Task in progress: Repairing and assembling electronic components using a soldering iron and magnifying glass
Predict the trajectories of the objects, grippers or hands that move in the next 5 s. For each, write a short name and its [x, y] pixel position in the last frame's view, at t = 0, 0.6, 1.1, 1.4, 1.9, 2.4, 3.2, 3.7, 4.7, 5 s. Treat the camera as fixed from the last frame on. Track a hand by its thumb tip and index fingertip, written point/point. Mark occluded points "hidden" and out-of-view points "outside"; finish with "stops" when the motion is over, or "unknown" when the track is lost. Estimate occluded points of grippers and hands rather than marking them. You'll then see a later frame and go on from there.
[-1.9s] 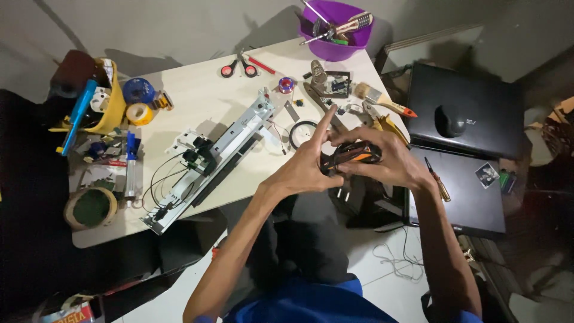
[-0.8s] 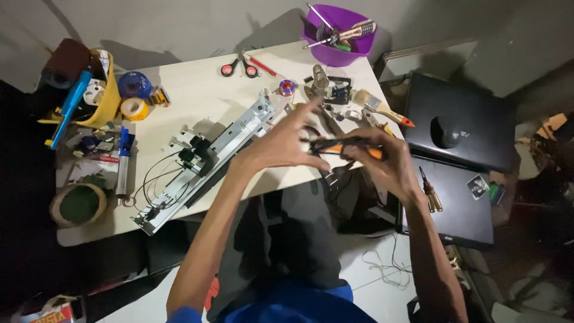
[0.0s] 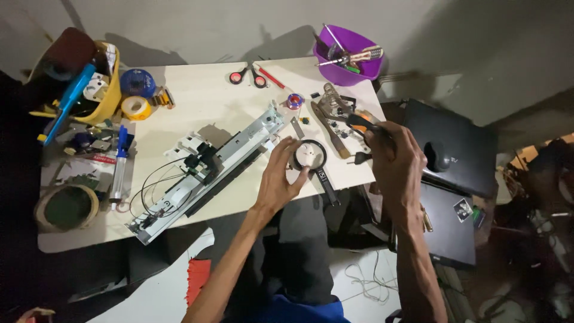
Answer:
orange soldering iron with bundled black cord: [366, 127] [352, 110] [350, 103] [354, 106] [352, 105] [353, 114] [352, 111] [355, 105] stops
left hand: [308, 167]/[302, 139] [332, 100]/[339, 91] [334, 102]/[339, 93] [332, 106]/[341, 90] [327, 106]/[339, 86] [321, 116]/[336, 101] [335, 116]/[332, 102] [334, 108]/[336, 101] [328, 112]/[344, 85] [323, 116]/[340, 83]
right hand: [368, 133]/[376, 124] [353, 115]/[363, 107] [346, 114]/[350, 99] [353, 117]/[361, 101] [349, 115]/[358, 104] [351, 123]/[361, 107] [351, 118]/[361, 109] [351, 111]/[363, 99] [348, 111]/[354, 99] [351, 113]/[358, 97]

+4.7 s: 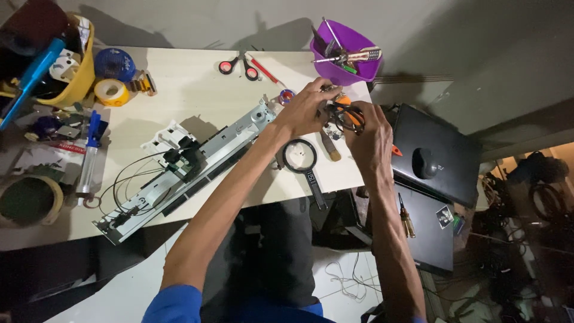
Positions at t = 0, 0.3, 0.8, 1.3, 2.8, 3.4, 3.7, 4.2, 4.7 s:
orange soldering iron with bundled black cord: [350, 112] [354, 111] [352, 117] [356, 118] [395, 148] [387, 180] [387, 185] [407, 204] [415, 223]
soldering iron stand with metal coil: [331, 100] [331, 99] [333, 100] [331, 97] [356, 111] [368, 152] [358, 157] [356, 172] [371, 197]
left hand: [325, 116]/[344, 89] [320, 120]/[340, 87] [317, 132]/[327, 83] [320, 96]/[317, 78] [356, 99]/[352, 81] [364, 132]/[368, 134] [354, 139]/[355, 147] [330, 147]/[330, 151] [351, 175]/[347, 169]
right hand: [347, 117]/[353, 106] [349, 120]/[358, 104] [341, 136]/[355, 106] [352, 133]/[359, 108] [388, 158]/[398, 141] [384, 186]/[389, 174] [379, 190]/[388, 175] [400, 224]/[409, 191] [365, 237]/[395, 210]

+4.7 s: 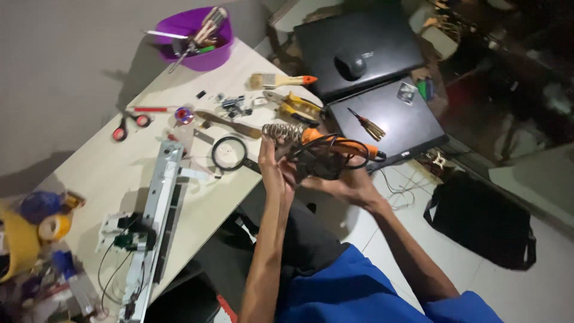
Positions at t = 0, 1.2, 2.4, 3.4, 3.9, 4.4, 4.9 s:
orange soldering iron with bundled black cord: [334, 144] [515, 124] [484, 88] [475, 89] [483, 84] [472, 88] [472, 88]
soldering iron stand with metal coil: [294, 147] [465, 110] [447, 85] [442, 82] stops
left hand: [270, 140]/[271, 135] [356, 170]/[359, 156] [326, 188]/[332, 178] [326, 190]/[331, 180] [328, 189]/[333, 178] [331, 187]/[330, 176] [270, 188]/[288, 206]
right hand: [303, 188]/[308, 148] [438, 145]/[449, 147] [423, 111]/[442, 117] [420, 101]/[433, 111] [438, 103]/[445, 105] [450, 150]/[462, 138] [279, 141]/[274, 138]

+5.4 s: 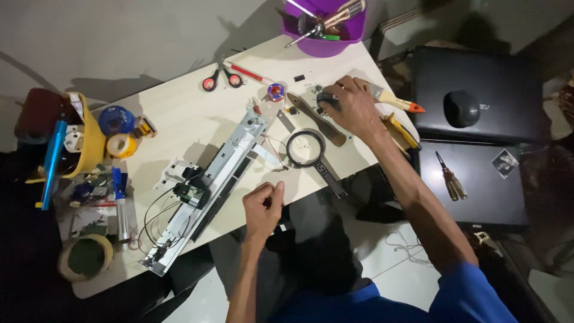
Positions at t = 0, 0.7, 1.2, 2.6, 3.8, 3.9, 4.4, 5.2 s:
dark cylindrical capacitor: [326, 97] [330, 81] stops
left hand: [281, 183]/[280, 208] [279, 185]/[268, 205] [279, 181]/[276, 206] stops
right hand: [323, 107]/[327, 95] [331, 86]/[330, 77] [331, 91]/[324, 80] [341, 92]/[340, 85] [338, 110]/[339, 105] [338, 109]/[340, 106] [346, 103]/[338, 104] [346, 103]/[342, 103]

